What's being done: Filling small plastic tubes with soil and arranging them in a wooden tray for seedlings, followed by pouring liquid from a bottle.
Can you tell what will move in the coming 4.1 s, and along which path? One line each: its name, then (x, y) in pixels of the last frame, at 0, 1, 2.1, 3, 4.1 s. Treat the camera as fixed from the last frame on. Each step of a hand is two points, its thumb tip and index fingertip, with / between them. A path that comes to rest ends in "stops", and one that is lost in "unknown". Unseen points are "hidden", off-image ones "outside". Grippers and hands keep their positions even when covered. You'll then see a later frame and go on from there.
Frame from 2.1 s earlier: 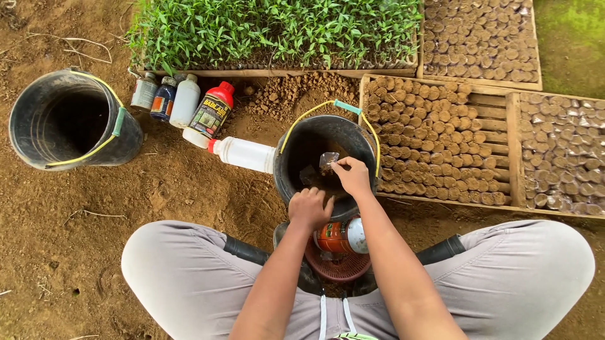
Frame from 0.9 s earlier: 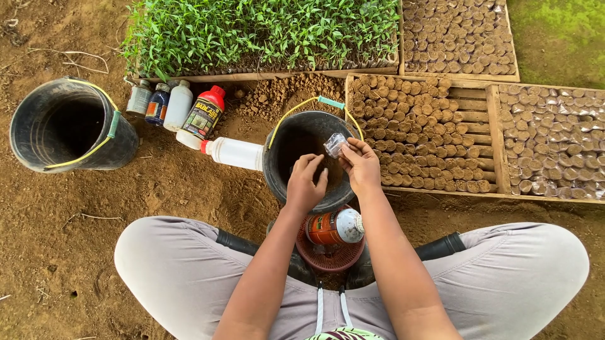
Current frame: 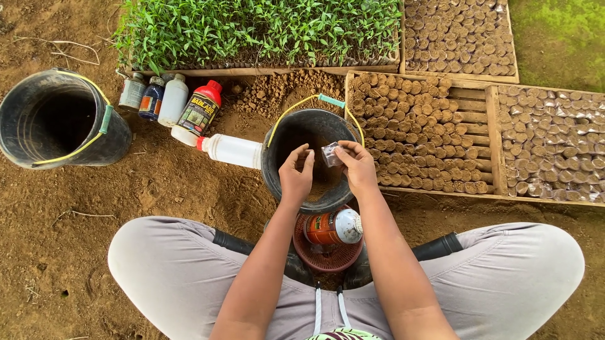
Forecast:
small clear plastic tube: (331, 154) (336, 151) (331, 154) (304, 164) (311, 170)
left hand: (312, 156)/(311, 147) (341, 181)/(335, 153) (337, 173)/(330, 164) (308, 188)/(306, 173) (310, 187)/(311, 179)
right hand: (337, 148)/(340, 142) (341, 148)/(343, 144) (339, 150)/(339, 145) (313, 179)/(317, 154) (320, 172)/(317, 165)

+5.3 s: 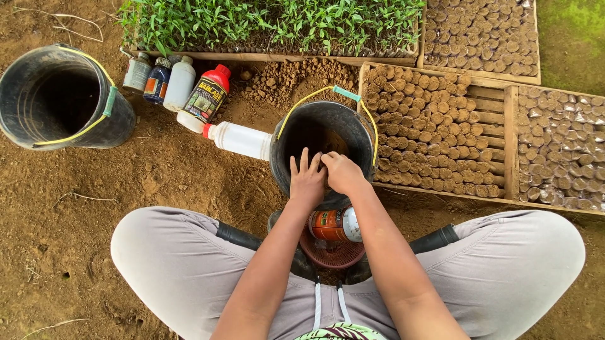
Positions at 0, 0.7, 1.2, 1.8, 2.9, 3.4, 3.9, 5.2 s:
small clear plastic tube: (320, 164) (317, 161) (319, 162) (322, 161) (334, 164) (330, 156) (315, 154) (320, 158)
left hand: (320, 181)/(324, 169) (313, 183)/(319, 168) (313, 181)/(320, 168) (318, 182)/(323, 172) (335, 179)/(332, 159) (339, 171)/(320, 145) (324, 160)/(316, 142) (328, 164)/(324, 149)
right hand: (336, 171)/(321, 160) (324, 192)/(319, 185) (334, 170)/(329, 165) (328, 164)/(323, 157) (334, 157)/(332, 150) (330, 157)/(331, 147) (328, 157)/(329, 153) (323, 163)/(326, 162)

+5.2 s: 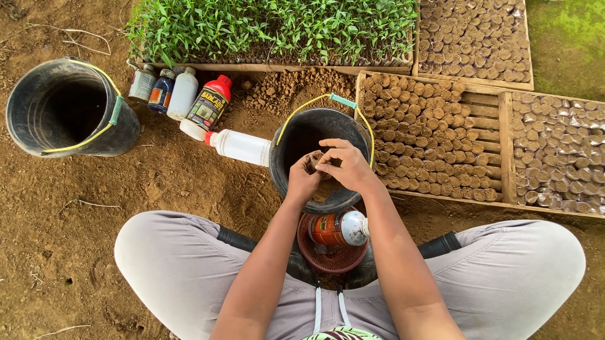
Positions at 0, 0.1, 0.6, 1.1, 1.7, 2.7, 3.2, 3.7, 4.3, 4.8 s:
right hand: (319, 165)/(321, 164) (319, 165)/(321, 164) (322, 149)/(318, 164) (326, 145)/(325, 168) (321, 151)/(316, 166) (321, 162)/(324, 145) (319, 166)/(323, 148) (323, 159)/(326, 158) (324, 174)/(328, 175) (312, 193)/(318, 187)

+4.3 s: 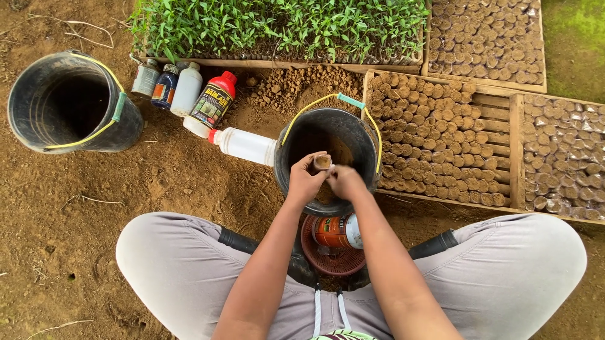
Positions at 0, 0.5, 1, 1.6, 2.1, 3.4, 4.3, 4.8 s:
small clear plastic tube: (322, 162) (323, 163) (327, 165) (335, 170) (336, 170) (330, 168) (335, 176) (328, 165)
left hand: (330, 168)/(324, 153) (336, 171)/(325, 152) (338, 171)/(330, 153) (341, 180)/(343, 160) (342, 179)/(343, 160) (341, 176)/(335, 156) (348, 181)/(343, 181) (323, 154)/(331, 154)
right hand: (328, 175)/(332, 176) (315, 193)/(321, 187) (386, 128)/(367, 142) (384, 128)/(362, 150) (377, 129)/(357, 150) (342, 141)/(336, 146) (336, 139)/(335, 149) (328, 154)/(329, 145)

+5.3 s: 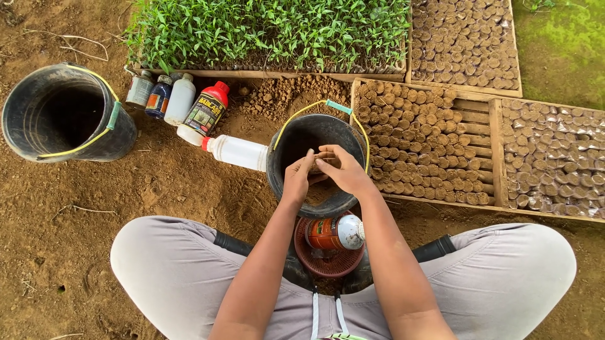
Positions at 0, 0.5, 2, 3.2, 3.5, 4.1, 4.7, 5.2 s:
small clear plastic tube: (320, 164) (321, 176) (457, 115) (468, 117) (456, 103) stops
left hand: (310, 156)/(317, 154) (309, 148)/(321, 151) (351, 215)/(328, 196) (353, 216)/(329, 194) (364, 207)/(339, 185) (323, 199)/(313, 205) stops
right hand: (316, 161)/(318, 148) (327, 187)/(319, 169) (448, 124)/(452, 119) (460, 117)/(460, 121) (428, 113)/(428, 114) (337, 171)/(349, 161) (334, 176)/(349, 170) (333, 172)/(348, 163)

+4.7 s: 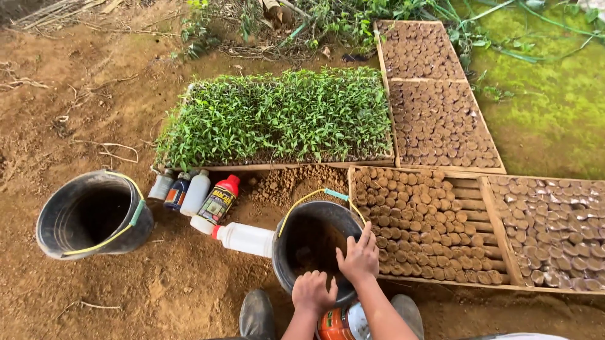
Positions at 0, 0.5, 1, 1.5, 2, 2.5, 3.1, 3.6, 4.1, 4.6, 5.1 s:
small clear plastic tube: (302, 256) (302, 256) (307, 245) (312, 235) (316, 226) (317, 225) (321, 224) (327, 230) (338, 219) (339, 223) (338, 224)
left hand: (333, 278)/(323, 281) (332, 275)/(322, 277) (289, 229)/(290, 228) (293, 228)/(290, 226) (309, 225)/(298, 221) (310, 225)/(305, 223) (322, 231)/(312, 219) (321, 234)/(313, 217) (335, 237)/(328, 224) (345, 249)/(334, 226) (348, 252)/(338, 230)
right hand: (340, 246)/(354, 239) (338, 242)/(352, 232) (330, 238)/(332, 232) (313, 235)/(317, 228) (327, 227)/(325, 230) (327, 229)/(326, 220) (329, 231)/(329, 218) (335, 219)/(336, 213) (347, 213)/(350, 207) (345, 215)/(350, 209) (343, 218)/(347, 212)

